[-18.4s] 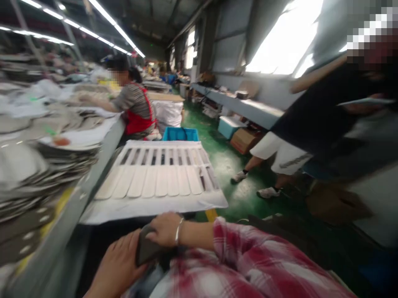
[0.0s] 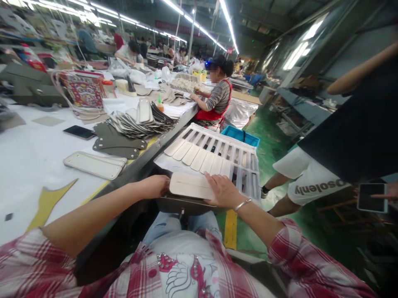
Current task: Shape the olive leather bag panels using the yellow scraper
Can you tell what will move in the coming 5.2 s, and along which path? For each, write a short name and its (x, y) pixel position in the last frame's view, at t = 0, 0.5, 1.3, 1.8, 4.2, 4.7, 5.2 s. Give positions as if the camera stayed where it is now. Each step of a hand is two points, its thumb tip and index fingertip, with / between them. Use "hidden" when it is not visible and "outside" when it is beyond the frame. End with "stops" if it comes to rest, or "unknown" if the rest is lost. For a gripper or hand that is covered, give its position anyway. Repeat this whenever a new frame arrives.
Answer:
olive leather bag body: hidden (175, 206) (174, 196) (181, 198) (191, 205) (189, 206) (185, 205)
cream oblong base panel: (192, 185) (179, 191) (182, 193) (187, 193) (190, 191) (188, 193) (185, 195)
right hand: (203, 199)/(204, 172) (194, 205)/(186, 187) (197, 201)/(192, 183) (216, 198)/(211, 191) unknown

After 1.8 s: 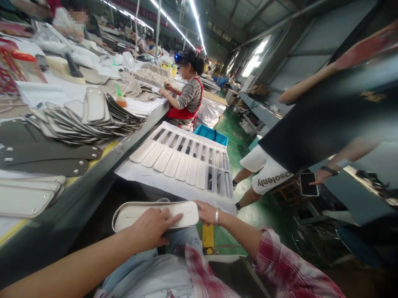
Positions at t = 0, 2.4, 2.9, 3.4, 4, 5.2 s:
olive leather bag body: (152, 220) (165, 230) (162, 231) stops
left hand: (166, 243)/(182, 215) (128, 207)/(120, 210) (121, 211)/(110, 226) (125, 214)/(113, 229) (119, 203)/(111, 227) (122, 216)/(112, 226)

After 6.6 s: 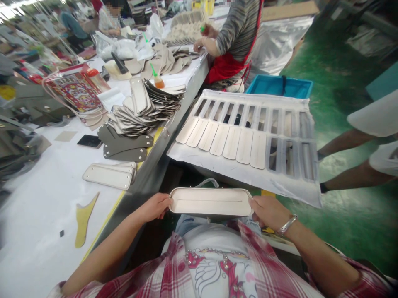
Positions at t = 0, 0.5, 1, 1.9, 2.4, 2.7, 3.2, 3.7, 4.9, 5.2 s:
cream oblong base panel: (210, 202) (210, 200) (204, 205) (203, 204) (202, 205) (205, 203) (207, 201) (205, 201) (218, 207) (216, 208)
left hand: (174, 199)/(168, 208) (172, 194)/(169, 209) (176, 197)/(173, 197) (176, 195)/(177, 188) unknown
right hand: (249, 198)/(253, 213) (249, 198)/(253, 211) (258, 191)/(254, 212) (251, 194)/(252, 208) (245, 199)/(254, 205) (245, 199)/(251, 204) (242, 198)/(241, 198) (243, 199)/(239, 191) (250, 205)/(240, 192) (245, 192)/(236, 192)

